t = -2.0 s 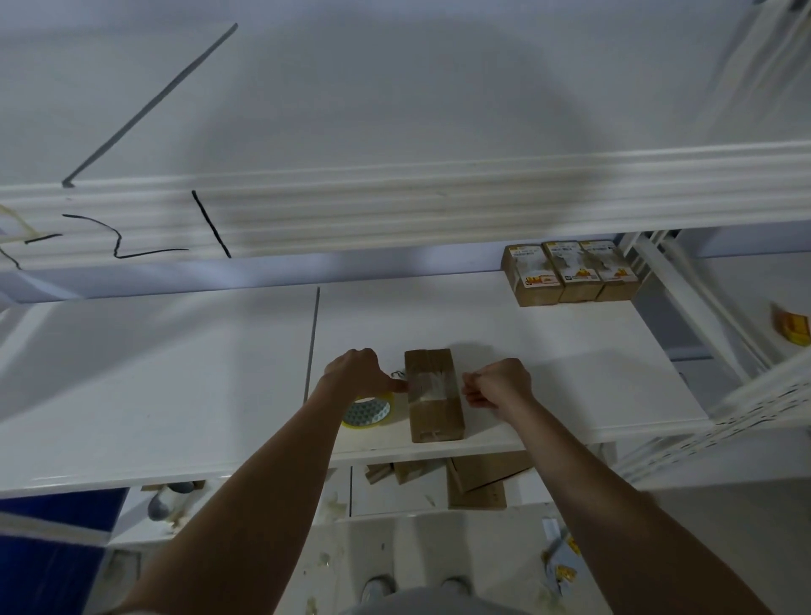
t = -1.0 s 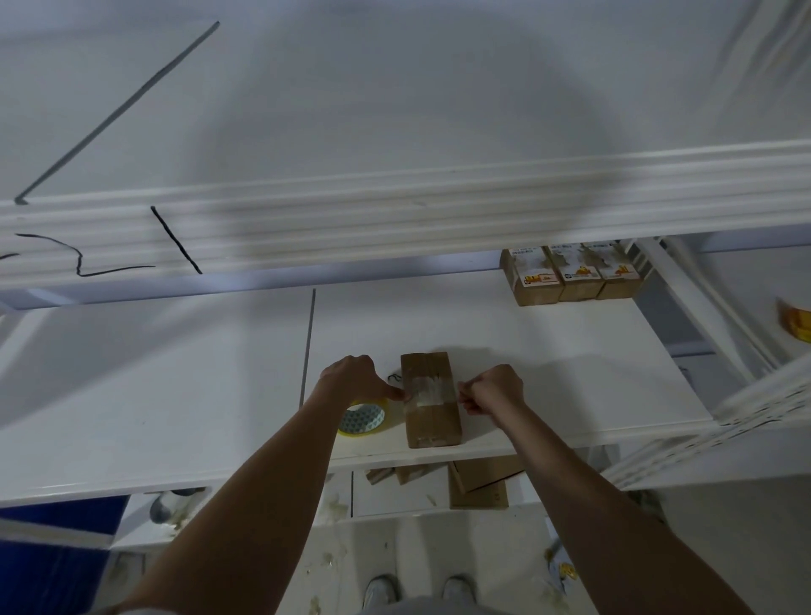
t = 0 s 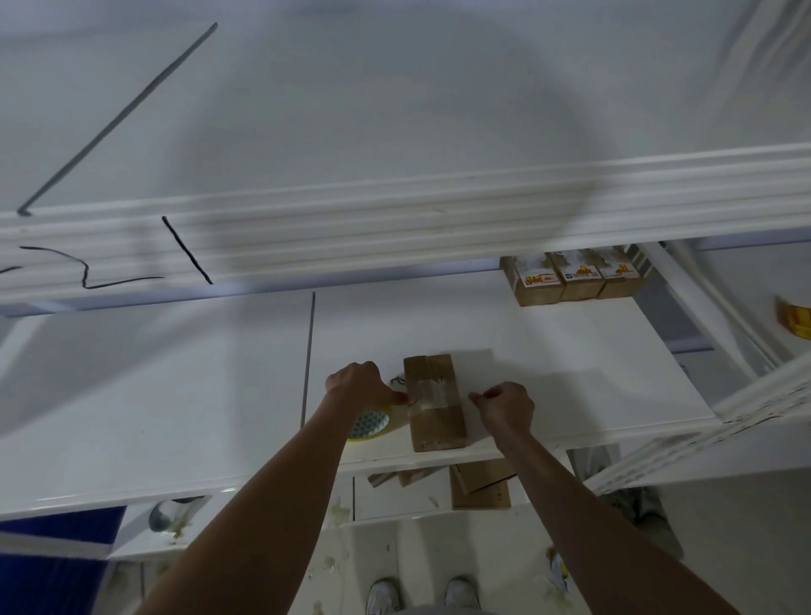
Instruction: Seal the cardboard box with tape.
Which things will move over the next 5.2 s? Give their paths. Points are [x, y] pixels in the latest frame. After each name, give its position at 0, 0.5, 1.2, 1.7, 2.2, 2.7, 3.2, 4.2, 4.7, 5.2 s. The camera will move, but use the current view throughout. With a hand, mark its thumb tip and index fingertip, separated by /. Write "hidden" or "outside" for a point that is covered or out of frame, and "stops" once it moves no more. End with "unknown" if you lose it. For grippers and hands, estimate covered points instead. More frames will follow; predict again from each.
small brown cardboard box: [435, 402] [435, 402] [428, 402] [425, 403] [423, 404] [423, 395] [425, 370] [414, 357] [421, 352] [424, 346]
yellow tape roll: [367, 420] [371, 419] [363, 411] [358, 410] [358, 408] [360, 399] [343, 375] [348, 364] [353, 364] [348, 358]
left hand: [412, 396]/[372, 385] [414, 397]/[373, 383] [382, 384]/[364, 396] [385, 391]/[358, 393] [379, 390]/[355, 400] [386, 377]/[357, 389] [377, 359]/[347, 357] [386, 349]/[352, 350] [380, 343]/[345, 355] [372, 333]/[338, 346]
right hand: [469, 392]/[479, 400] [428, 385]/[442, 388] [399, 395]/[428, 404] [402, 398]/[428, 403] [407, 404]/[445, 380] [397, 381]/[437, 373] [400, 353]/[440, 349] [380, 337]/[423, 335] [399, 351]/[423, 343] [401, 343]/[422, 330]

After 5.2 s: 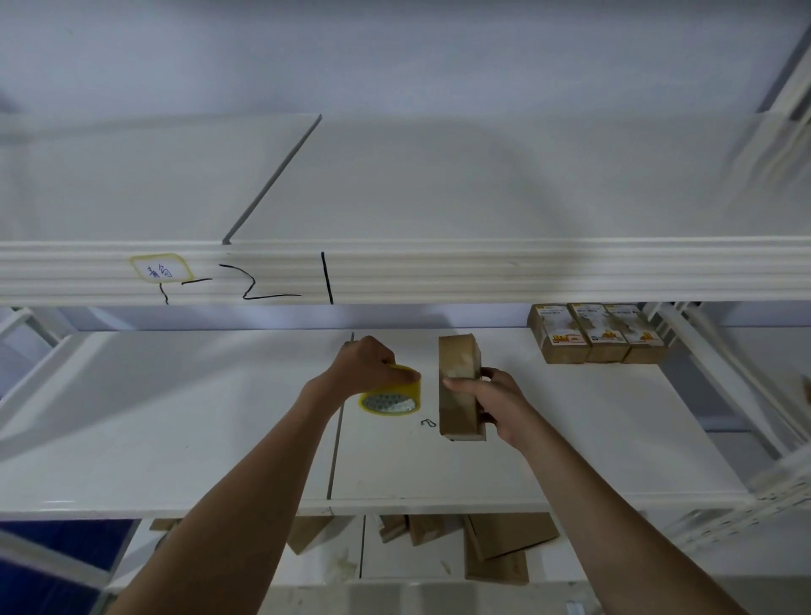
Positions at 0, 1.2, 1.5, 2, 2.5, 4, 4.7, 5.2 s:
left hand: [414, 371]/[383, 379] [436, 370]/[397, 373] [428, 375]/[398, 377] [424, 374]/[396, 378] [416, 366]/[389, 372] [414, 378]/[379, 379] [424, 374]/[384, 374] [437, 365]/[404, 371]
right hand: [442, 381]/[458, 373] [434, 351]/[446, 369] [430, 376]/[442, 382] [441, 388]/[451, 384] [446, 383]/[450, 376] [463, 387]/[466, 377] [473, 378]/[465, 368] [485, 365]/[463, 361]

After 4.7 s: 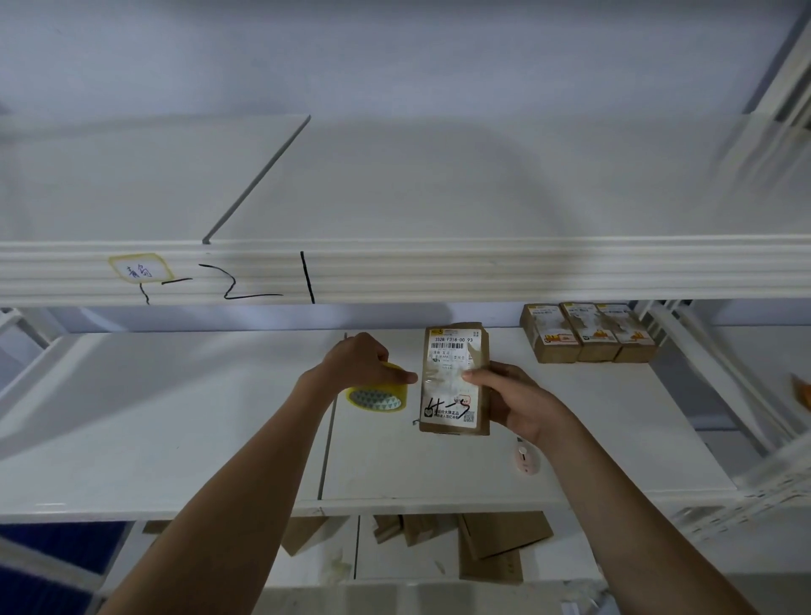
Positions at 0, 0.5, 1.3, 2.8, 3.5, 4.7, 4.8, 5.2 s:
small brown cardboard box: [455, 379] [456, 376] [443, 378] [454, 365] [446, 368] [436, 385] [438, 385] [449, 383]
yellow tape roll: [378, 389] [392, 382] [385, 385] [373, 377] [393, 380] [385, 390] [387, 391] [395, 384]
left hand: [414, 374]/[373, 373] [426, 364]/[393, 371] [422, 373]/[393, 375] [405, 369]/[374, 370] [422, 372]/[393, 376] [421, 380]/[389, 375] stops
right hand: [462, 378]/[454, 367] [473, 365]/[452, 360] [417, 381]/[431, 369] [447, 369]/[452, 359] [451, 370]/[439, 369] [427, 377]/[438, 379] [431, 379]/[441, 379] [441, 379]/[449, 380]

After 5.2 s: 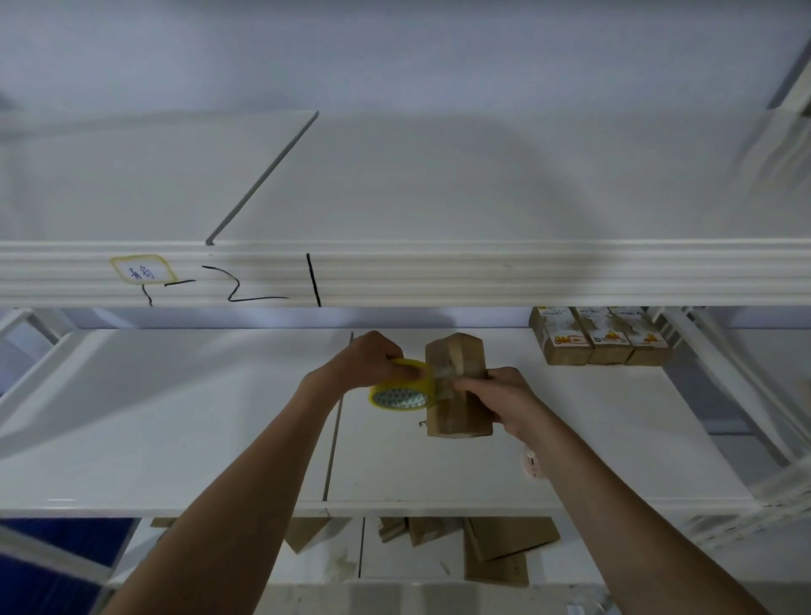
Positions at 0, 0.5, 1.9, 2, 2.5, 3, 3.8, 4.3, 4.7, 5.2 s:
small brown cardboard box: [457, 385] [460, 372] [467, 368] [465, 367] [456, 369] [453, 373] [465, 370] [457, 363] [444, 375] [458, 382]
yellow tape roll: [402, 385] [383, 379] [377, 379] [377, 380] [388, 379] [393, 378] [379, 378] [395, 376] [390, 378] [404, 392]
left hand: [420, 371]/[391, 379] [421, 366]/[388, 366] [413, 363]/[374, 365] [414, 362]/[379, 367] [426, 362]/[385, 365] [438, 362]/[395, 366] [420, 363]/[380, 368] [433, 357]/[391, 357] [430, 364]/[390, 367] [427, 379]/[395, 387]
right hand: [449, 382]/[457, 382] [457, 373]/[459, 369] [466, 360]/[464, 352] [466, 360]/[464, 352] [465, 358]/[451, 361] [439, 368]/[454, 367] [456, 370]/[462, 363] [461, 357]/[445, 361] [440, 357]/[431, 367] [451, 388]/[452, 380]

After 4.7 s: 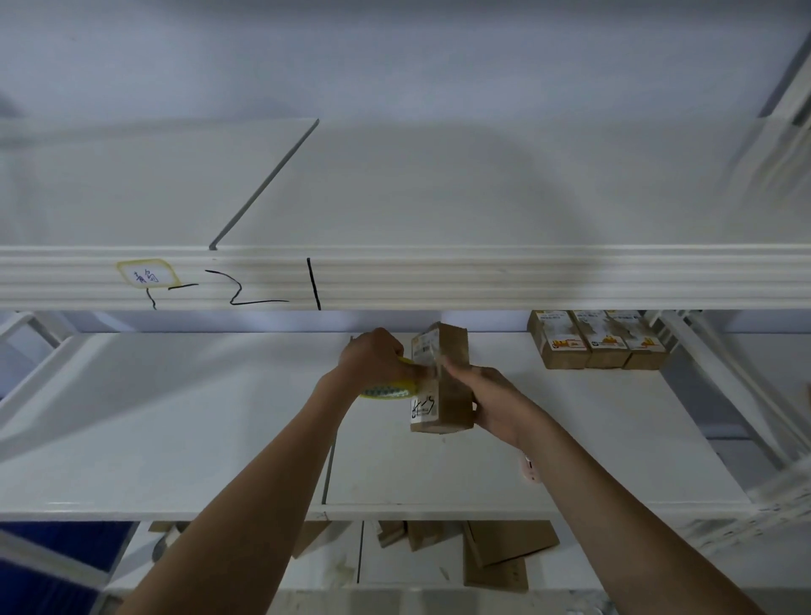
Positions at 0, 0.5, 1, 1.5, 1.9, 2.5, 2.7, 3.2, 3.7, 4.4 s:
small brown cardboard box: [442, 378] [456, 385] [460, 377] [451, 368] [451, 376] [460, 386] [462, 387] [464, 381] [458, 380] [452, 388]
yellow tape roll: [389, 382] [403, 395] [374, 393] [384, 384] [387, 390] [392, 402] [386, 403] [376, 400] [393, 403] [395, 397]
left hand: [428, 367]/[389, 370] [426, 382]/[394, 390] [413, 374]/[379, 380] [422, 364]/[386, 367] [423, 370]/[385, 372] [412, 388]/[396, 395] [409, 390]/[391, 394] [415, 383]/[382, 386] [427, 381]/[395, 385] [432, 385]/[407, 385]
right hand: [438, 360]/[429, 371] [449, 391]/[450, 384] [455, 384]/[456, 375] [459, 368]/[447, 360] [442, 377]/[443, 369] [451, 391]/[454, 377] [455, 394]/[457, 377] [459, 386]/[460, 367] [457, 375]/[450, 366] [431, 384]/[454, 374]

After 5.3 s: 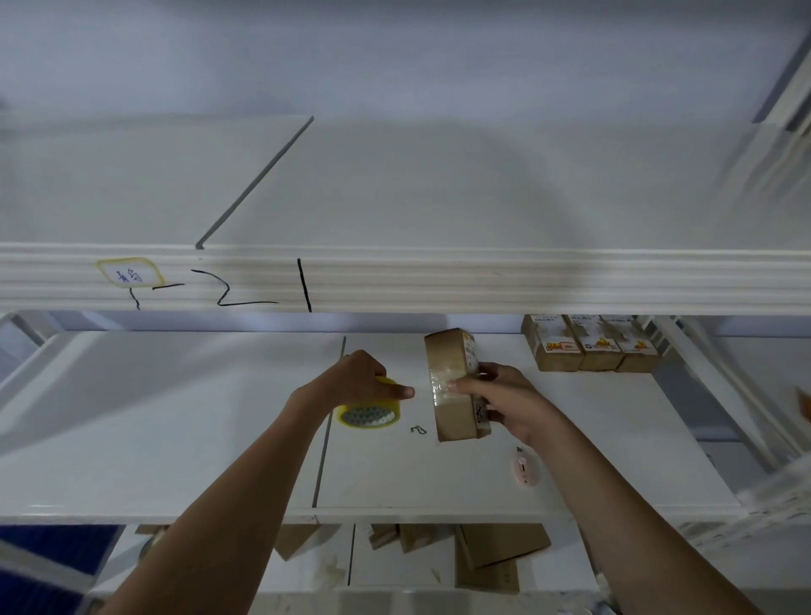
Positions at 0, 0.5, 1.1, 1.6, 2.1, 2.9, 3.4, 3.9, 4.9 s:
small brown cardboard box: [457, 385] [450, 375] [440, 390] [453, 399] [454, 408] [449, 450] stops
yellow tape roll: [369, 406] [383, 398] [386, 397] [391, 403] [377, 419] [377, 458] [383, 457] [385, 457] [379, 458]
small pink box cutter: [525, 467] [525, 467] [525, 467] [525, 467] [525, 467] [525, 467] [525, 467] [525, 467] [456, 409]
left hand: [412, 389]/[372, 395] [422, 370]/[385, 385] [426, 381]/[397, 385] [409, 381]/[378, 390] [420, 403]/[381, 406] [421, 444]/[383, 425] [425, 442]/[389, 422] [426, 445]/[390, 429] [409, 433]/[389, 436]
right hand: [447, 386]/[451, 372] [449, 371]/[439, 369] [424, 381]/[436, 378] [448, 396]/[453, 391] [460, 404]/[454, 401] [445, 446]/[458, 452] [450, 446]/[468, 456] [498, 413]/[502, 432] [444, 409]/[449, 409]

